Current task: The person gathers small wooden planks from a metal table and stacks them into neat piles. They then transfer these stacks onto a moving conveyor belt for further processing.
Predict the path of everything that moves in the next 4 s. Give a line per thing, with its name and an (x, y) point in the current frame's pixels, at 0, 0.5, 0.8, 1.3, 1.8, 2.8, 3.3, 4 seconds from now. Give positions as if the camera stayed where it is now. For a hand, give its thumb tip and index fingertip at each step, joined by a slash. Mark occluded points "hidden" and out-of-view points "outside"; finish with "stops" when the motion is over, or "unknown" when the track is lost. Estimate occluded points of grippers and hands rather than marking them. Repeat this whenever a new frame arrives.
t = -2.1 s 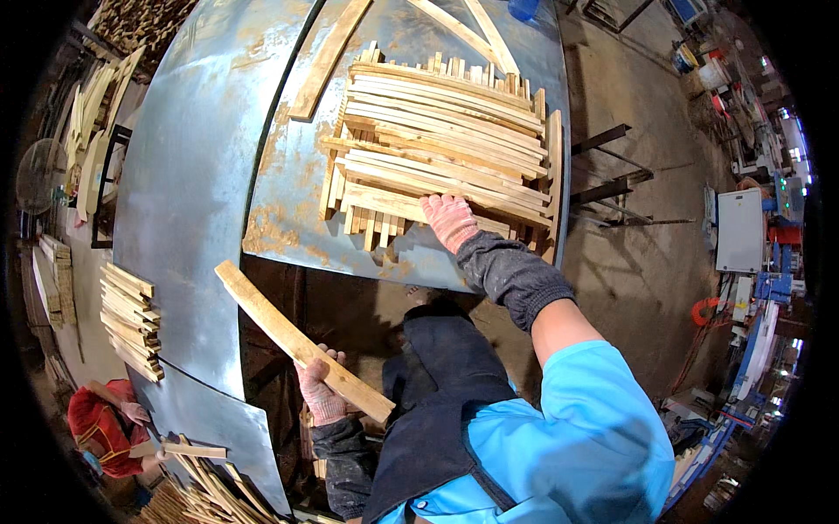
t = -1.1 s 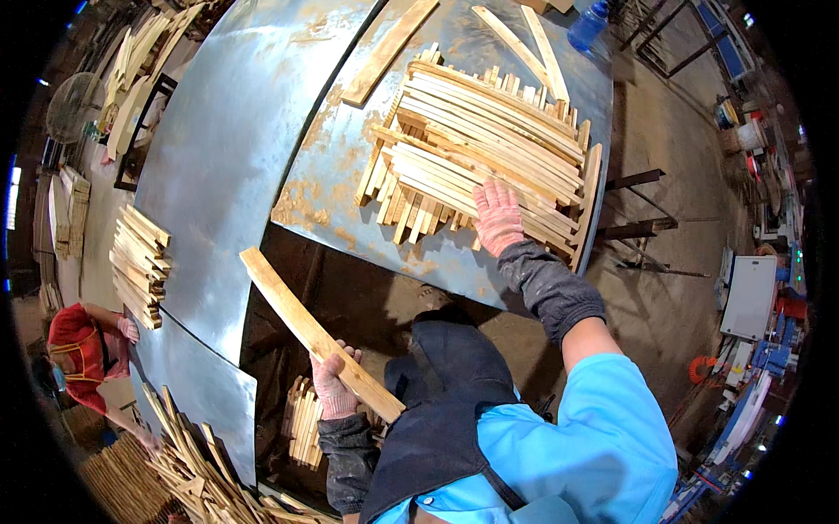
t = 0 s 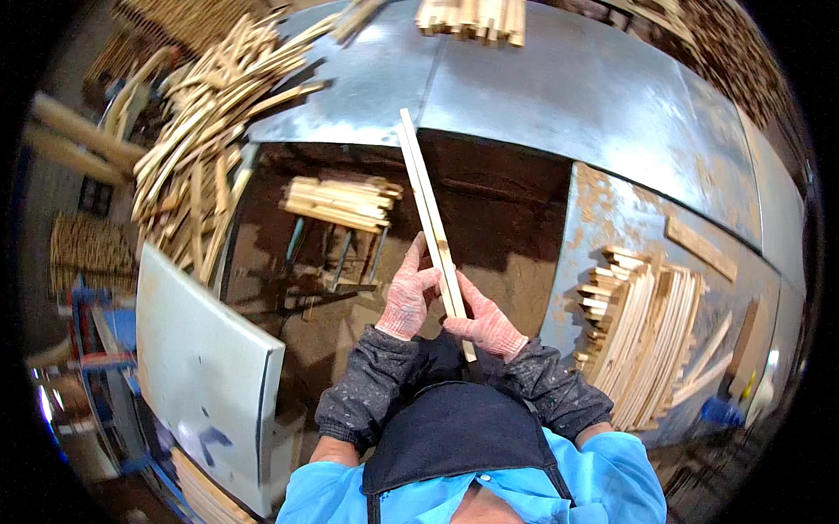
pair of wooden planks: (437, 236) (261, 323) (228, 421) (213, 471) (214, 466) hidden hidden hidden
left hand: (436, 273)/(431, 234) (302, 367)/(268, 345) (233, 440)/(229, 437) (230, 488)/(226, 489) (237, 491)/(228, 492) (342, 300)/(341, 284) (380, 206)/(381, 198) (444, 62)/(432, 58)
right hand: (445, 324)/(451, 268) (323, 412)/(309, 370) (281, 420)/(260, 392) (262, 427)/(243, 416) (255, 440)/(253, 436) (428, 316)/(432, 297) (457, 237)/(464, 230) (484, 125)/(490, 127)

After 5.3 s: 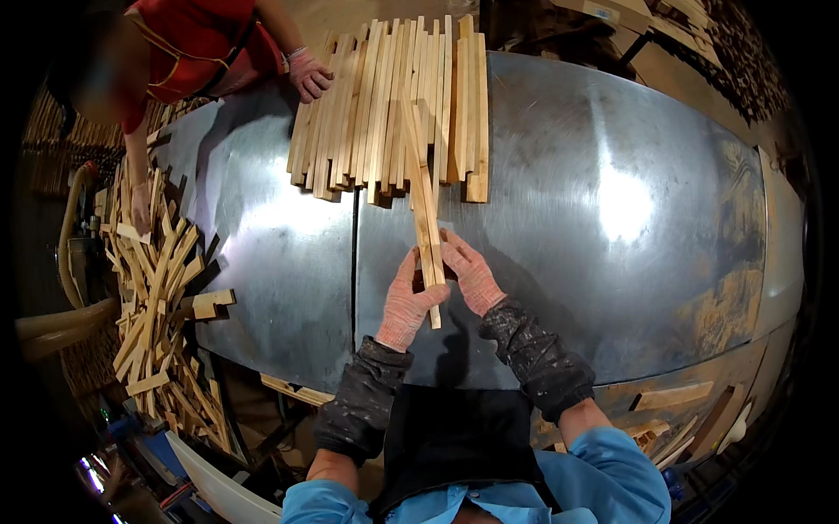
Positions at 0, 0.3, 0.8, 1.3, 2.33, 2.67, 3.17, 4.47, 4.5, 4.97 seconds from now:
pair of wooden planks: (423, 214) (419, 250) (314, 351) (300, 431) (282, 404) hidden hidden hidden hidden hidden
bundle of wooden planks: (422, 105) (422, 105) (422, 105) (422, 105) (422, 105) (422, 105) (421, 108) (428, 153) (429, 162) (447, 321)
left hand: (448, 288)/(426, 246) (451, 336)/(426, 288) (356, 350)/(348, 338) (323, 418)/(317, 417) (288, 405)/(290, 397) (350, 288)/(349, 276) (346, 182)/(325, 184) (388, 244)/(381, 215) (390, 256)/(381, 226) (401, 386)/(389, 352)
right hand: (445, 248)/(442, 232) (426, 292)/(433, 261) (378, 390)/(368, 348) (386, 440)/(384, 414) (390, 414)/(393, 390) (471, 255)/(493, 229) (480, 173)/(496, 160) (488, 194)/(497, 184) (491, 205)/(499, 195) (510, 347)/(519, 336)

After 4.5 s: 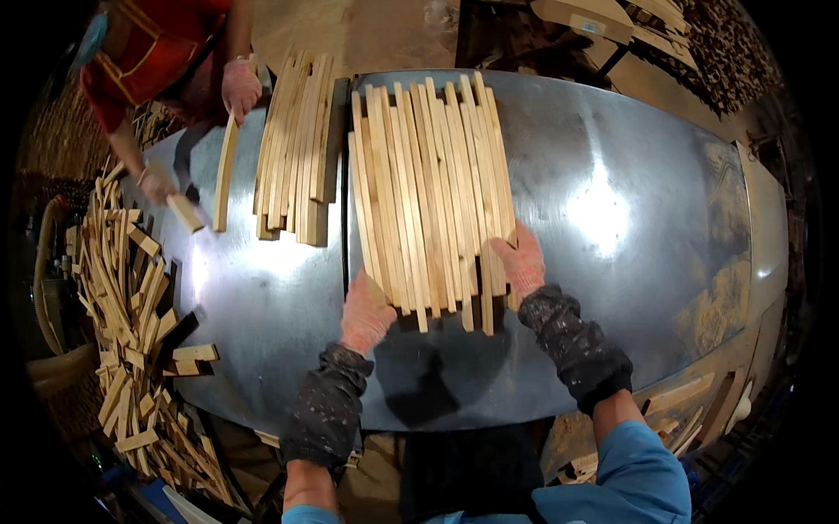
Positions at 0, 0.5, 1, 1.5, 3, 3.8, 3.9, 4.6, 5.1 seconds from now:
bundle of wooden planks: (433, 199) (466, 347) (466, 348) (463, 360) outside outside outside outside outside
left hand: (390, 303)/(377, 270) (412, 433)/(396, 401) (402, 375)/(380, 347) (421, 394)/(397, 359) outside outside outside outside outside
right hand: (496, 239)/(500, 227) (523, 381)/(529, 367) (542, 356)/(560, 335) (522, 377)/(548, 351) outside outside outside outside outside

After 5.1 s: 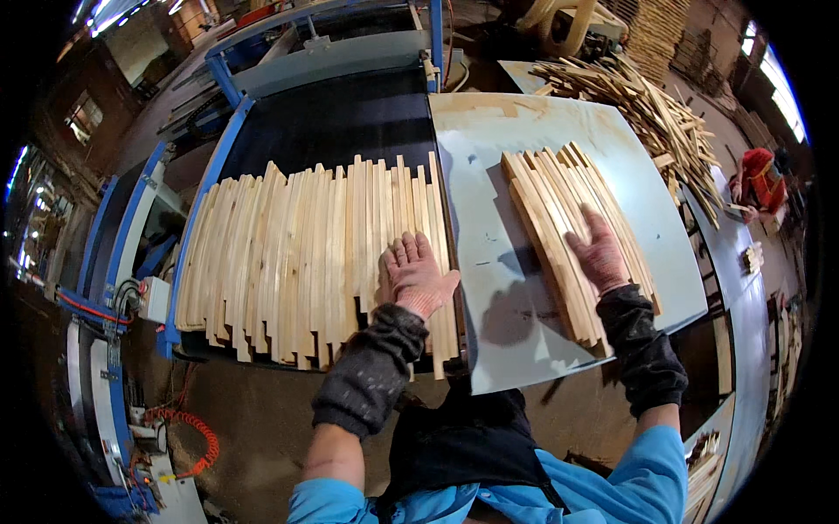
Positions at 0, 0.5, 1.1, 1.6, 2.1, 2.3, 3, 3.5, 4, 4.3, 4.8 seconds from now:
bundle of wooden planks: (577, 242) (595, 256) stops
wide row of wooden planks: (315, 262) (268, 276) (254, 180) stops
left hand: (450, 273)/(413, 234) (194, 318)/(163, 310) (163, 317)/(139, 312) (288, 434)/(302, 425) (361, 461)/(366, 463) (370, 468)/(375, 466) (377, 456)/(380, 454) (381, 461)/(382, 456) (382, 460)/(382, 458) (385, 457)/(383, 450) (388, 455)/(387, 449)
right hand: (568, 238)/(583, 209) (460, 241)/(461, 227) (446, 255)/(454, 231) (438, 263)/(450, 242) (437, 280)/(445, 257) (439, 291)/(447, 267) stops

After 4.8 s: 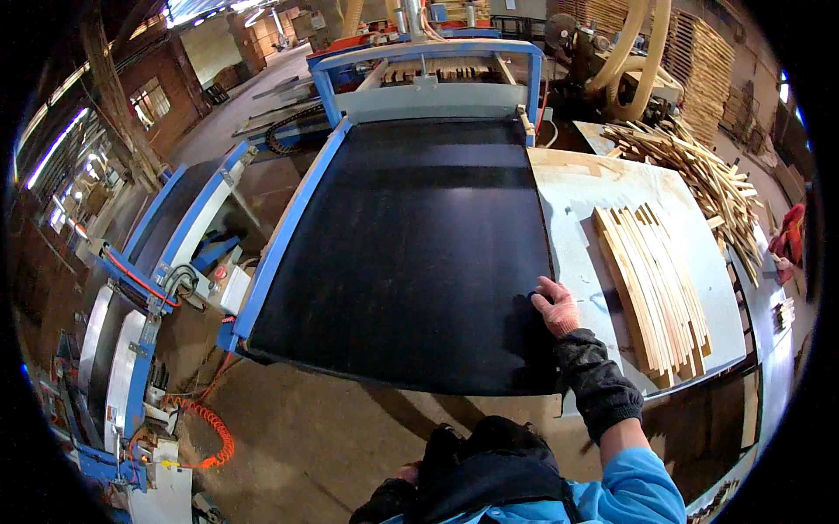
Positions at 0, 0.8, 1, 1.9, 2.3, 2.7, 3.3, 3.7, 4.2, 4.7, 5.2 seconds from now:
bundle of wooden planks: (652, 288) (652, 288) (652, 288) (652, 288) (637, 322) (628, 330) (630, 332) (627, 331) (629, 328) (621, 330) (604, 317)
left hand: (429, 467)/(428, 463) (471, 494)/(472, 494) (490, 508)/(489, 507) (484, 466)/(483, 454) (580, 404)/(576, 385) (602, 380)/(594, 352) (627, 348)/(607, 324) (625, 352)/(605, 320) (624, 351)/(603, 321) (621, 354)/(598, 322) (630, 354)/(606, 326)
right hand: (535, 299)/(541, 280) (527, 293)/(522, 274) (498, 303)/(490, 280) (635, 288)/(642, 256) (688, 298)/(692, 296) (680, 308)/(680, 318) (676, 312)/(675, 321) (676, 311)/(674, 319) (677, 310)/(674, 318) (664, 318)/(666, 325) (663, 316)/(661, 312)

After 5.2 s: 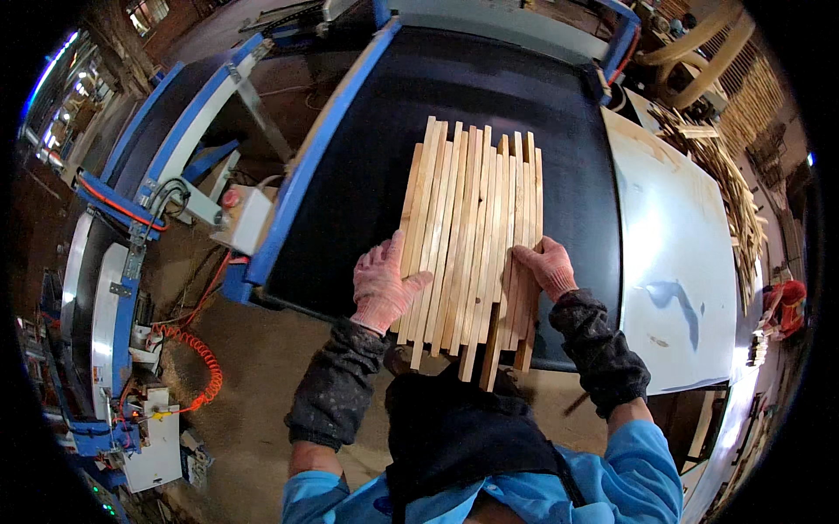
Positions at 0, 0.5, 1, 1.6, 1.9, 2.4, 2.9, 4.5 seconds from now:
bundle of wooden planks: (469, 246) (480, 267) (488, 271) (618, 269) stops
left hand: (427, 277)/(393, 233) (467, 335)/(432, 294) (464, 352)/(439, 309) (652, 471)/(653, 458) (675, 489)/(674, 481) (711, 473)/(705, 470) (744, 461)/(739, 457) (767, 375)/(761, 376)
right hand: (513, 249)/(526, 249) (525, 268)/(539, 267) (555, 313)/(549, 291) (612, 475)/(609, 466) (629, 498)/(623, 494) (642, 514)/(635, 517) (661, 508)/(659, 506) (779, 345)/(778, 344)

